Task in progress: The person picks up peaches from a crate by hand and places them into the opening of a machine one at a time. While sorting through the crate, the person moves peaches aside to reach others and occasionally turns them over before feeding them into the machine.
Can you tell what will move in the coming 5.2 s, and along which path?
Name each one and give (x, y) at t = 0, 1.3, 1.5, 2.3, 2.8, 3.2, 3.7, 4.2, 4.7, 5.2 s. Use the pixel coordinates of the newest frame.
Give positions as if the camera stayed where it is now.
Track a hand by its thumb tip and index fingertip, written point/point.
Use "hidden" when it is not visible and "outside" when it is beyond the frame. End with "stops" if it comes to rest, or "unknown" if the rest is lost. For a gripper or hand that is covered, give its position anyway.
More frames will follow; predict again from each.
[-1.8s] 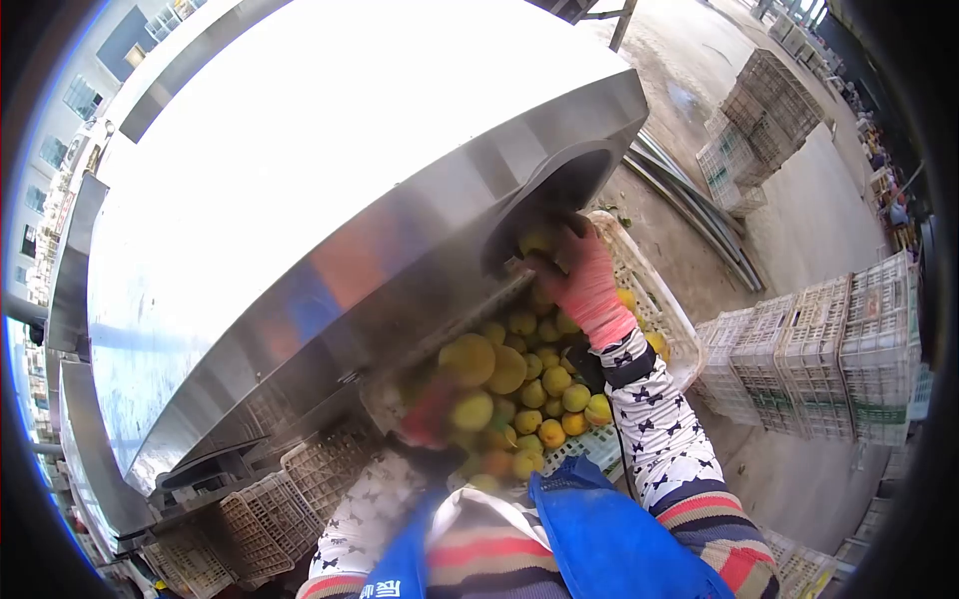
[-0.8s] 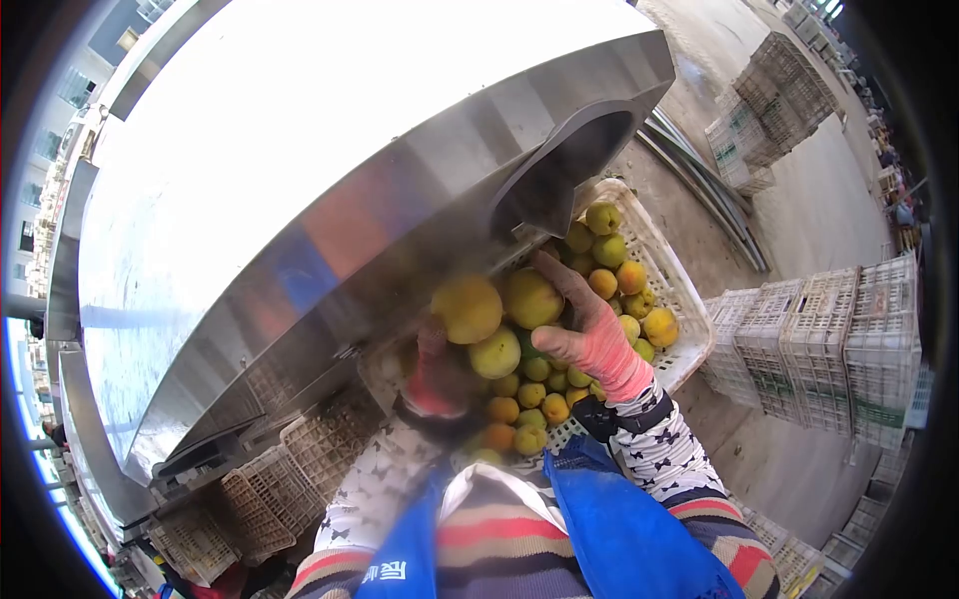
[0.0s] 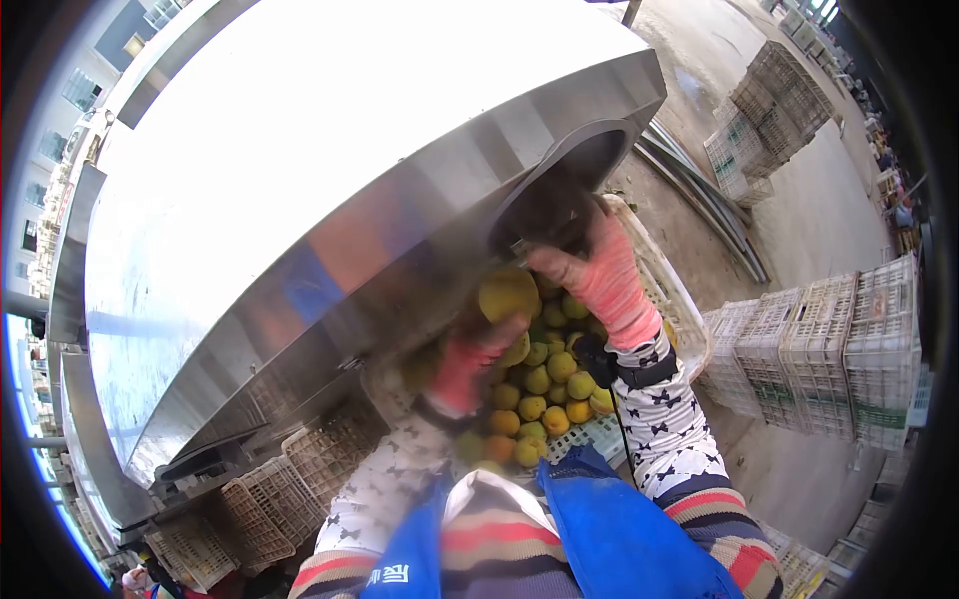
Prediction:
pale green peach: (514, 347) (552, 226) hidden hidden hidden hidden hidden hidden hidden hidden
yellow-green peach: hidden hidden hidden (584, 297) (553, 229) (550, 230) hidden hidden hidden hidden
creased yellow peach: hidden hidden hidden hidden hidden hidden hidden (611, 299) (573, 241) hidden
pale yellow peach: hidden hidden hidden hidden hidden hidden hidden hidden (507, 354) (494, 369)
left hand: (515, 316)/(512, 278) (486, 332)/(490, 299) (506, 343)/(499, 336) (533, 371)/(530, 335) (543, 370)/(529, 325) (542, 371)/(527, 331) (546, 369)/(532, 334) (542, 368)/(533, 344) (461, 293)/(528, 285) (448, 301)/(514, 296)
right hand: (534, 251)/(549, 205) (541, 252)/(565, 200) (518, 195)/(543, 160) (582, 311)/(588, 276) (544, 254)/(559, 186) (537, 251)/(563, 189) (601, 267)/(612, 248) (633, 298)/(600, 288) (585, 236)/(583, 201) (537, 339)/(549, 261)

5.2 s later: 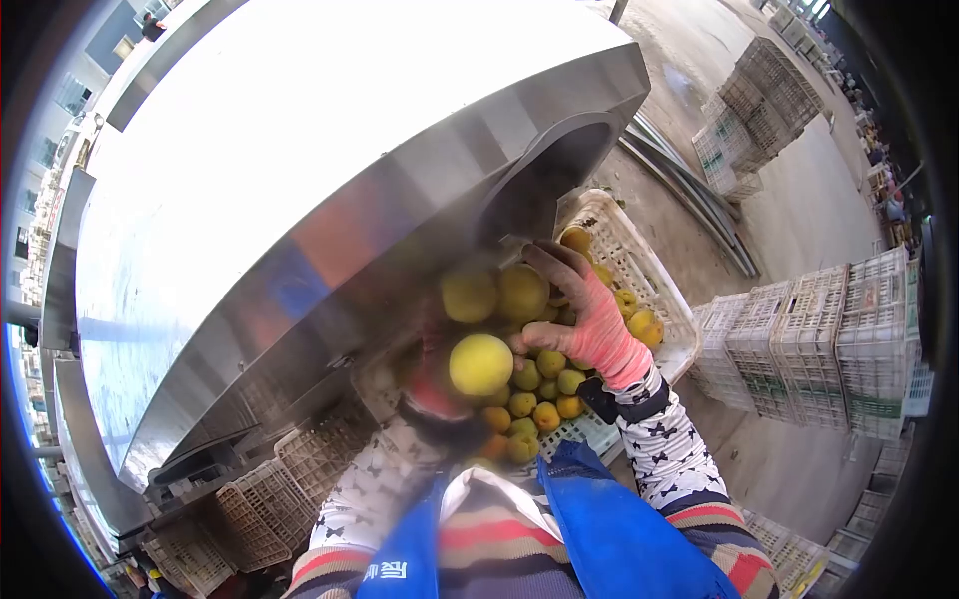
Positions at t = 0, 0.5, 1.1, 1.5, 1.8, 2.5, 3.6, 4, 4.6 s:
pale yellow peach: (481, 364) (490, 356) (498, 312) (545, 228) hidden hidden hidden hidden hidden
yellow-green peach: hidden hidden hidden hidden hidden hidden hidden (607, 332) (586, 309)
yellow peach: hidden hidden hidden hidden hidden hidden hidden (579, 387) (529, 309)
left hand: (434, 297)/(500, 291) (444, 278)/(519, 282) (473, 292)/(502, 287) (472, 293)/(507, 298) (439, 335)/(456, 340) (551, 386)/(547, 340) (577, 375)/(563, 352) (584, 403)/(579, 375) (500, 300)/(553, 312)
right hand: (523, 333)/(534, 255) (505, 209)/(523, 165) (512, 278)/(531, 196) (524, 248)/(542, 208) (549, 192)/(579, 157) (577, 350)/(567, 329) (506, 203)/(529, 166) (605, 329)/(611, 305) (576, 341)/(590, 271)

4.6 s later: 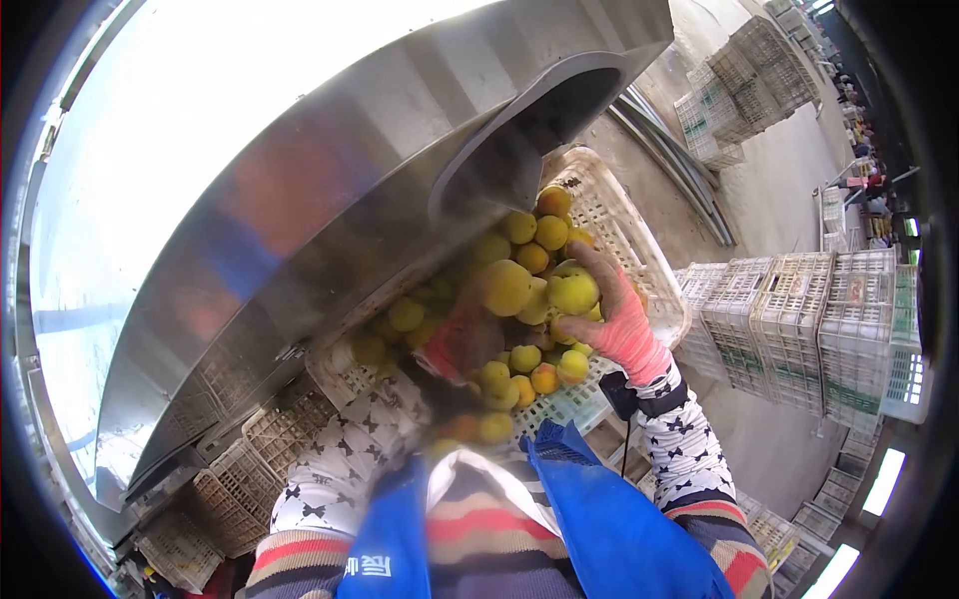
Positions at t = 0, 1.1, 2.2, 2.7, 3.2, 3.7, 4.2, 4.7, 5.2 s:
yellow peach: (505, 286) (471, 280) hidden hidden hidden hidden hidden hidden hidden
greenish peach: hidden hidden hidden (553, 313) (513, 174) hidden hidden hidden hidden
yellow peach: hidden hidden hidden hidden hidden (530, 259) (552, 250) (514, 183) hidden
left hand: (472, 277)/(534, 289) (450, 288)/(482, 254) (525, 402)/(511, 362) (515, 401)/(506, 364) (492, 409)/(501, 386) (489, 396)/(494, 392) (513, 387)/(507, 378) (496, 380)/(493, 368) (490, 397)/(484, 374)
right hand: (560, 325)/(578, 244) (474, 162)/(484, 139) (554, 271)/(553, 227) (566, 330)/(559, 297) (487, 185)/(510, 134) (520, 269)/(526, 244) (558, 250)/(545, 222) (490, 207)/(524, 139) (529, 243)/(540, 218)

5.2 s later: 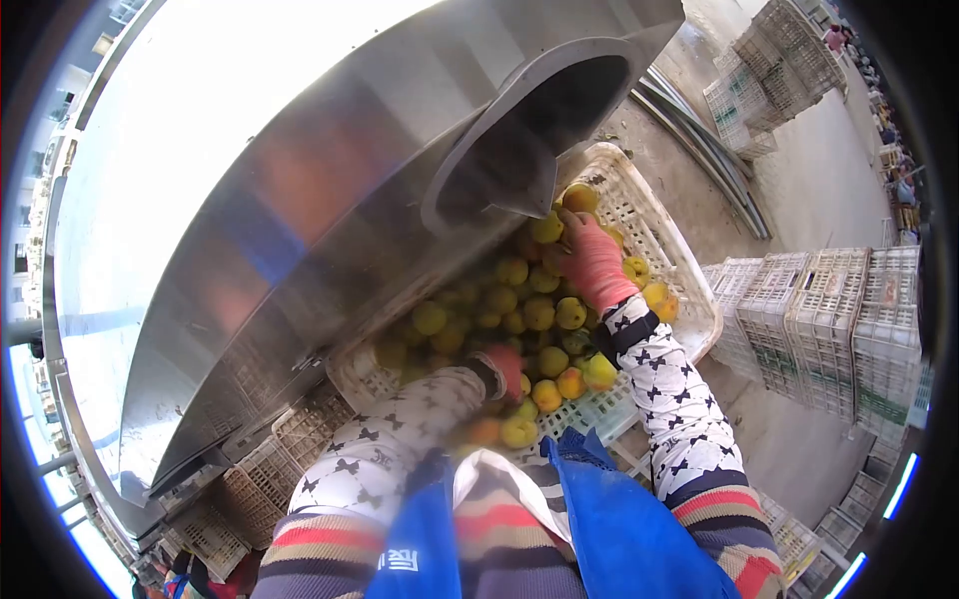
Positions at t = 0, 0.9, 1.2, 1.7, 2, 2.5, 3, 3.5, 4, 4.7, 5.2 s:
yellow-green peach: (556, 259) (574, 214) (522, 179) hidden hidden hidden hidden hidden hidden hidden hidden
yellow peach: hidden hidden hidden hidden (572, 235) (563, 245) (537, 179) hidden hidden hidden hidden
golden yellow peach: hidden hidden hidden hidden hidden (459, 336) (437, 321) (405, 333) (446, 331) (496, 289) hidden
orange-blushed peach: hidden hidden hidden hidden hidden (494, 353) (494, 330) (468, 329) (507, 305) hidden hidden
pale green peach: hidden hidden hidden hidden (519, 372) (462, 395) (453, 394) (439, 397) (465, 395) (476, 365) (477, 314)
left hand: (515, 402)/(509, 378) (512, 405)/(505, 369) (515, 407)/(507, 374) (521, 401)/(503, 382) (529, 386)/(517, 354) (426, 331)/(483, 329) (371, 314)/(471, 299) (359, 343)/(440, 303) (356, 341)/(467, 288) (431, 285)/(493, 263) (496, 313)/(481, 269)
right hand: (553, 245)/(563, 219) (587, 251)/(579, 171) (515, 214)/(525, 152) (502, 157)/(504, 116) (566, 250)/(588, 218) (585, 229)/(556, 225) (513, 207)/(565, 114) (484, 179)/(538, 112) (501, 345)/(522, 257) (497, 343)/(497, 227) (492, 157)/(511, 130)

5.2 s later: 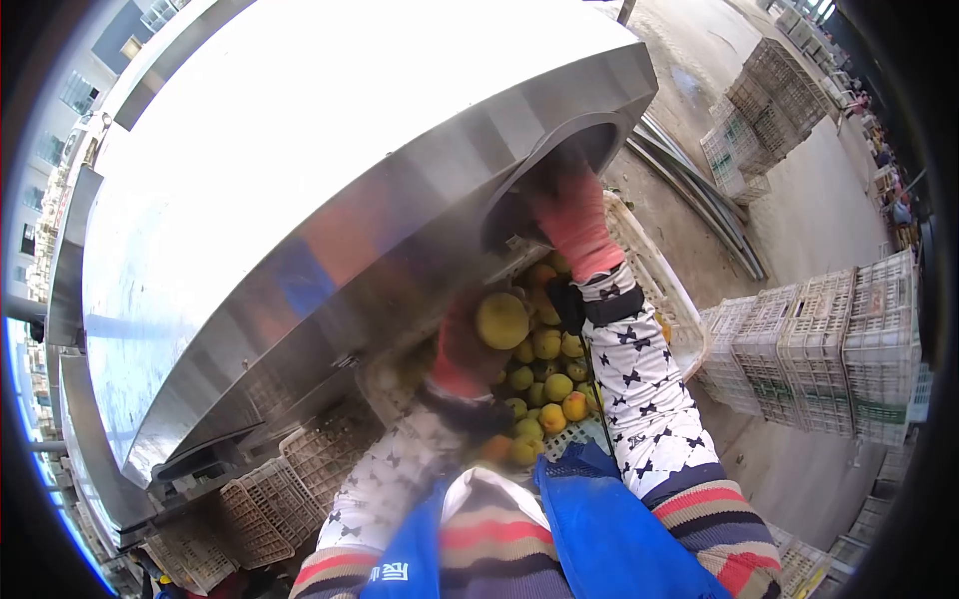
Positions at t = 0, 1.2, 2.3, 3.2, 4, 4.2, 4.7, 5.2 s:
golden yellow peach: hidden hidden hidden (493, 333) (500, 301) (512, 290) hidden hidden
pale green peach: hidden hidden hidden (489, 382) (509, 360) (514, 371) (504, 324) (542, 248)
left hand: (517, 320)/(506, 284) (533, 389)/(524, 378) (464, 364)/(467, 355) (480, 330)/(506, 342) (459, 287)/(521, 295) (468, 287)/(537, 302) (512, 321)/(507, 279) (459, 335)/(466, 317)
right hand: (517, 197)/(531, 177) (559, 280)/(564, 262) (564, 265)/(566, 248) (539, 293)/(537, 270) (524, 220)/(535, 164) (523, 326)/(531, 253) (528, 285)/(547, 224) (525, 277)/(561, 209)

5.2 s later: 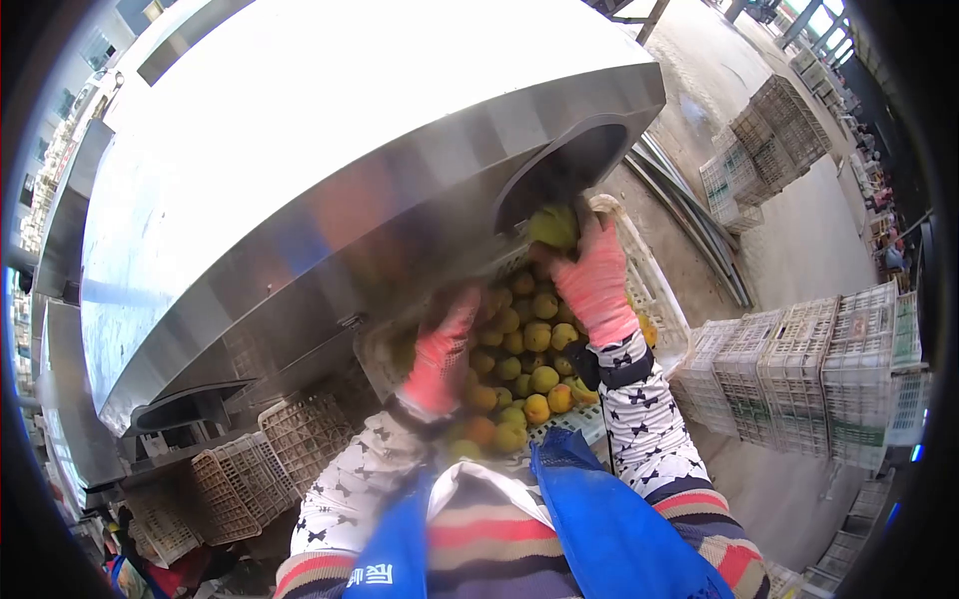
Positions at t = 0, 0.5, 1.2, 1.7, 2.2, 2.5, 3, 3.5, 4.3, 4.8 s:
yellow peach: hidden hidden (589, 385) (588, 388) (607, 299) (576, 204) hidden hidden hidden hidden
golden yellow peach: hidden hidden hidden hidden (524, 401) (508, 355) (476, 324) (575, 267) hidden hidden
pale yellow peach: hidden hidden hidden hidden (514, 434) (516, 396) (491, 383) (494, 392) (529, 350) (506, 319)
yellow-green peach: hidden hidden hidden hidden hidden hidden (504, 348) (514, 347) (535, 298) (537, 198)
left hand: (473, 294)/(478, 282) (429, 385)/(426, 376) (506, 429)/(461, 421) (504, 414)/(467, 417) (535, 397)/(511, 390) (482, 353)/(519, 348) (432, 325)/(497, 322) (491, 337)/(520, 329) (536, 318)/(532, 281) (533, 316)/(513, 295)
right hand: (534, 254)/(571, 197) (596, 285)/(608, 260) (564, 367)/(551, 348) (595, 394)/(591, 377) (623, 311)/(585, 284) (569, 239)/(570, 173) (536, 245)/(557, 194) (556, 303)/(574, 229) (527, 313)/(532, 256) (523, 212)/(542, 176)

